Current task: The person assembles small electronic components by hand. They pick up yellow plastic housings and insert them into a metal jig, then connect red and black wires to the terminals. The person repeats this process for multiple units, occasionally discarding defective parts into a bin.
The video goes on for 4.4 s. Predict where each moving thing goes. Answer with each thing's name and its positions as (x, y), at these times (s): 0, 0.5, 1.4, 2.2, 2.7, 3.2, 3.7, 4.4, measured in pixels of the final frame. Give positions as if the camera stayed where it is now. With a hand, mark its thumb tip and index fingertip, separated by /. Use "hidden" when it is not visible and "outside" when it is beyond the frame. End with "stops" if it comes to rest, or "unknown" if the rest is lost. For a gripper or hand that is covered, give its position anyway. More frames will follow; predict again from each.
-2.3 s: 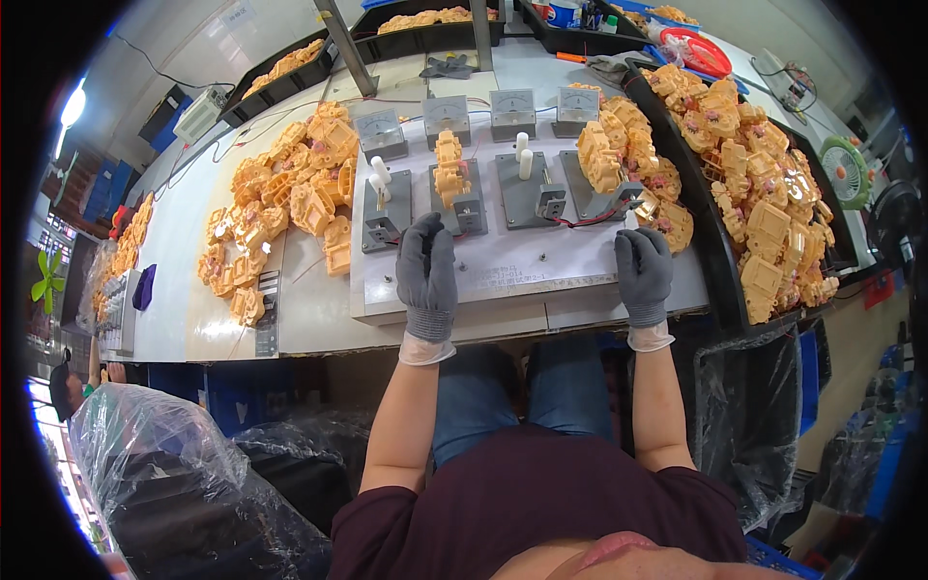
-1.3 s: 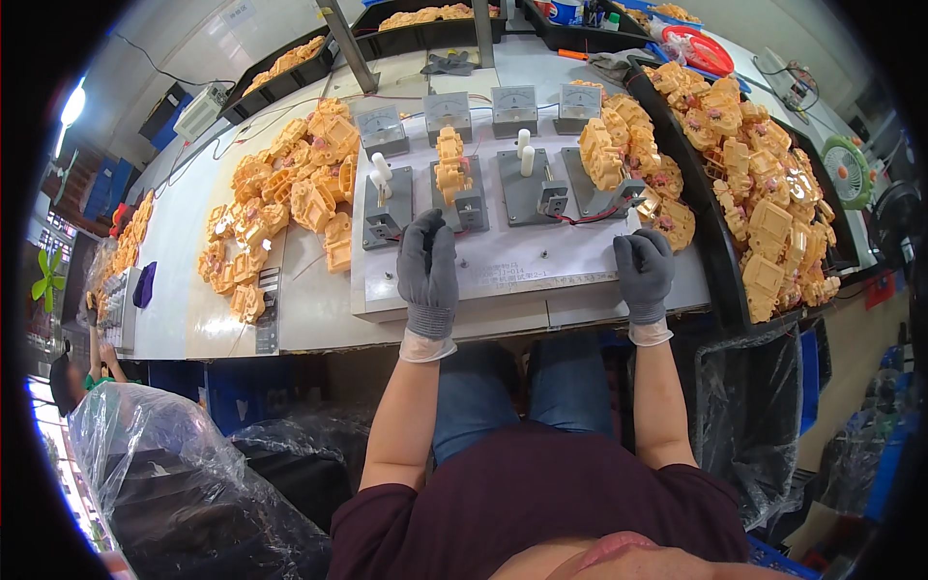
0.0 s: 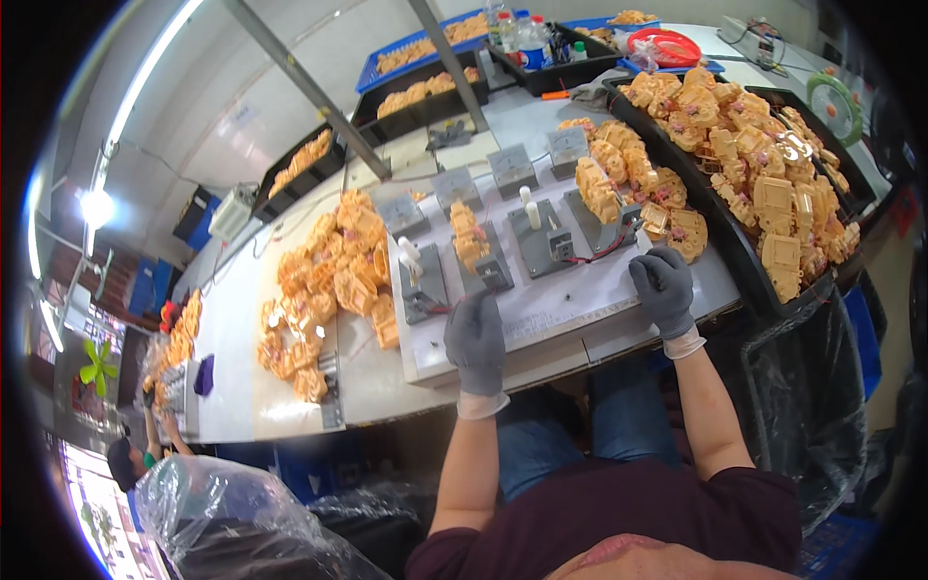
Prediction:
yellow plastic housing with red wire: (597, 190) (597, 190) (597, 190) (566, 135) (682, 255) (534, 379) (259, 414) (265, 408)
left hand: (486, 301)/(484, 293) (490, 300)/(484, 287) (632, 271)/(614, 220) (621, 278)/(623, 226) (621, 248)/(624, 231) (513, 384)/(512, 357) (262, 420)/(262, 421) (261, 407)/(269, 424)
right hand: (635, 264)/(641, 262) (629, 277)/(639, 259) (632, 264)/(633, 256) (561, 161)/(565, 119) (714, 241)/(701, 211) (594, 363)/(576, 319) (626, 335)/(620, 329) (611, 343)/(617, 332)

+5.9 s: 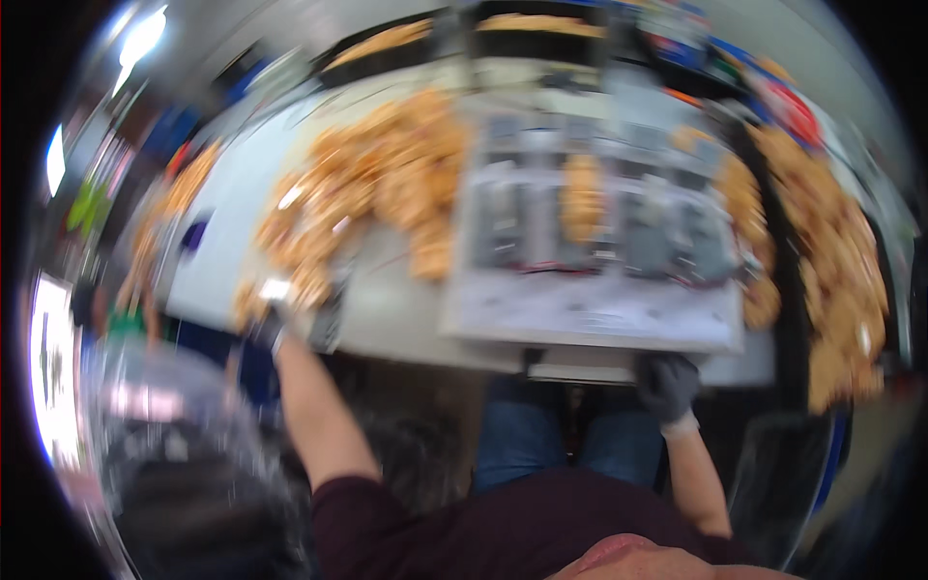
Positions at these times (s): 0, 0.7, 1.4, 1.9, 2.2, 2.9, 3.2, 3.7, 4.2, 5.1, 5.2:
yellow plastic housing with red wire: (255, 302) hidden hidden hidden (690, 402) (764, 491) (743, 485) (743, 484) (742, 481) (636, 427) (607, 433)
left hand: (260, 278)/(253, 284) (255, 279)/(261, 266) (234, 299)/(238, 273) (347, 235)/(378, 194) (622, 334)/(646, 308) (741, 425)/(761, 405) (733, 393)/(751, 385) (729, 401)/(743, 391) (731, 402)/(744, 390) (628, 432)/(620, 377) (597, 428)/(587, 373)
right hand: (645, 368)/(649, 361) (632, 363)/(639, 366) (623, 357)/(633, 360) (619, 353)/(628, 355) (689, 376)/(679, 364) (758, 490)/(768, 493) (736, 484)/(750, 485) (735, 487)/(751, 486) (736, 485)/(751, 484) (649, 476)/(682, 417) (625, 486)/(663, 421)

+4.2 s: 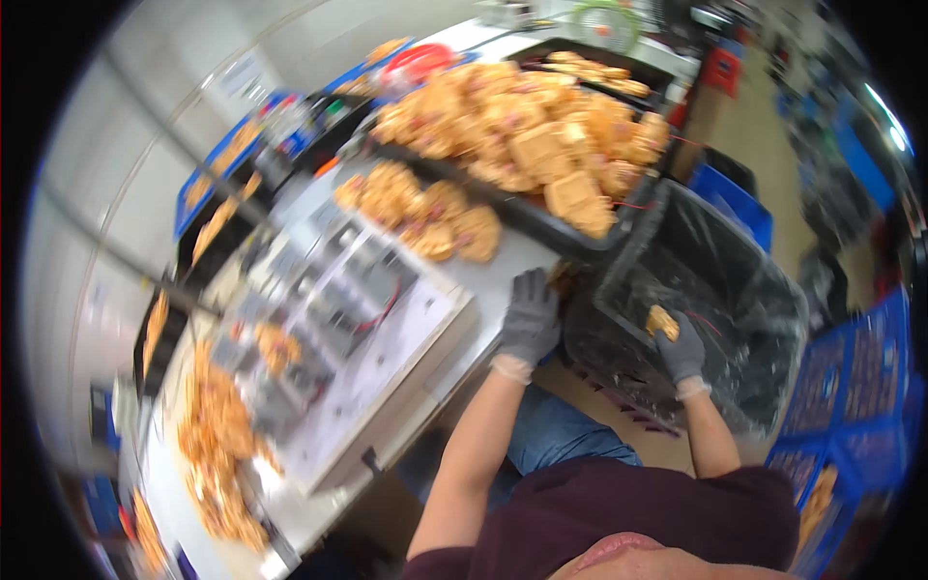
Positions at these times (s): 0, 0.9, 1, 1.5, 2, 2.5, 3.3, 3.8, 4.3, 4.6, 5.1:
yellow plastic housing with red wire: (663, 323) (440, 441) (414, 469) (277, 501) (269, 496) stops
yellow plastic housing: hidden (245, 546) (245, 546) (245, 546) (241, 528) (219, 536) (274, 279) (352, 230) (373, 229) (367, 243) (367, 243)
left hand: (555, 311)/(551, 292) (441, 449)/(414, 418) (416, 469)/(390, 438) (270, 489)/(269, 509) (260, 526)/(246, 536) (231, 562)/(224, 542) (246, 283)/(251, 267) (374, 222)/(354, 216) (393, 212)/(354, 215) (402, 219)/(354, 216) (333, 426)/(317, 421)
right hand: (662, 331)/(674, 314) (500, 455)/(469, 397) (490, 478)/(450, 419) (502, 398)/(476, 372) (504, 334)/(488, 308) (349, 410)/(342, 400) (410, 294)/(404, 258) (417, 296)/(409, 267) (418, 288)/(411, 257) (417, 286)/(411, 254) (434, 292)/(425, 271)

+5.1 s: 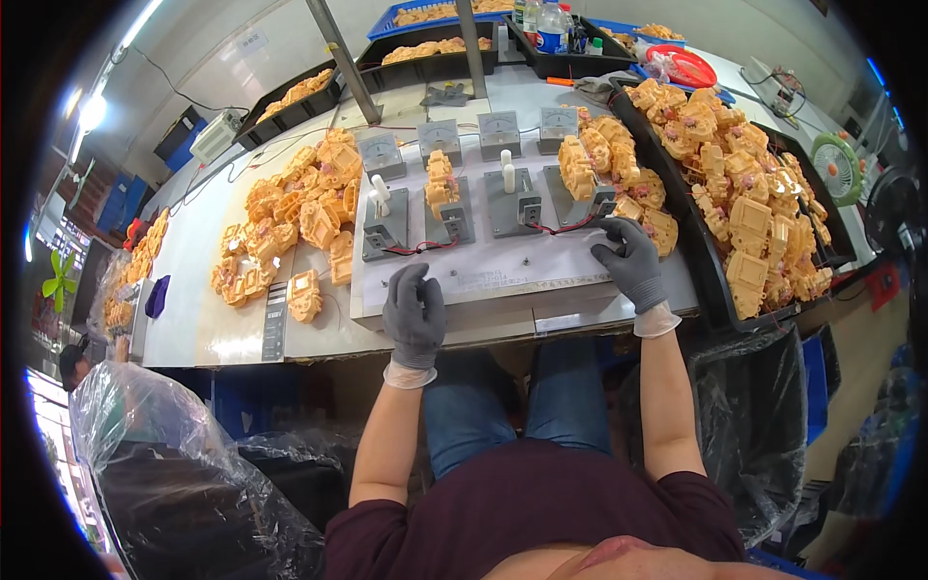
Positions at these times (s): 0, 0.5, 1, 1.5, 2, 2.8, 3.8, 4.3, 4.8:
yellow plastic housing with red wire: (303, 296) (303, 296) (303, 296) (303, 296) (303, 296) (303, 296) (299, 305) (284, 310) (290, 316)
yellow plastic housing: (441, 183) (441, 183) (441, 183) (441, 183) (432, 112) (762, 148) hidden hidden hidden
left hand: (432, 281)/(425, 266) (435, 283)/(430, 266) (439, 282)/(432, 263) (466, 240)/(468, 219) (448, 266)/(459, 234) (450, 247)/(451, 219) (327, 305)/(310, 289) (317, 304)/(295, 287) (372, 282)/(343, 271)
right hand: (596, 247)/(601, 225) (491, 282)/(486, 262) (459, 289)/(462, 255) (487, 218)/(485, 216) (423, 140)/(437, 79) (763, 156)/(781, 147) (737, 156)/(734, 122) (684, 172)/(674, 135) (682, 219)/(680, 180)

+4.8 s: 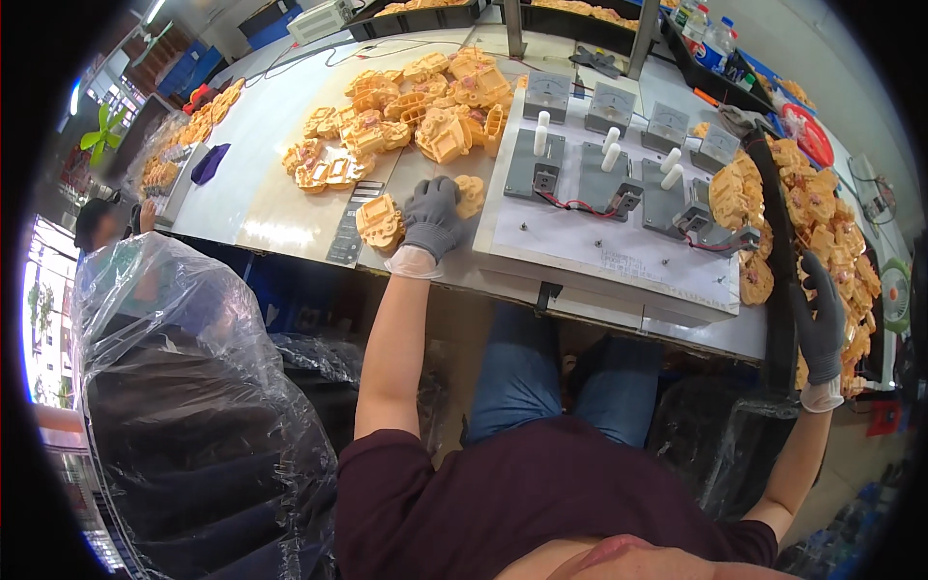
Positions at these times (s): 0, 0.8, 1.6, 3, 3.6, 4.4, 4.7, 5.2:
yellow plastic housing: (464, 196) (591, 262) (630, 133) (615, 151) stops
left hand: (481, 215)/(451, 193) (576, 303)/(569, 217) (637, 141)/(630, 117) (589, 212)/(588, 193) (592, 215)/(591, 197) (591, 217)/(590, 198) (681, 278)/(696, 256) (734, 290)/(733, 225)
right hand: (798, 287)/(808, 254) (592, 282)/(584, 223) (609, 245)/(616, 205) (715, 274)/(719, 280) (715, 274)/(719, 281) (716, 273)/(720, 279) (714, 274)/(718, 280) (703, 286)/(721, 262)

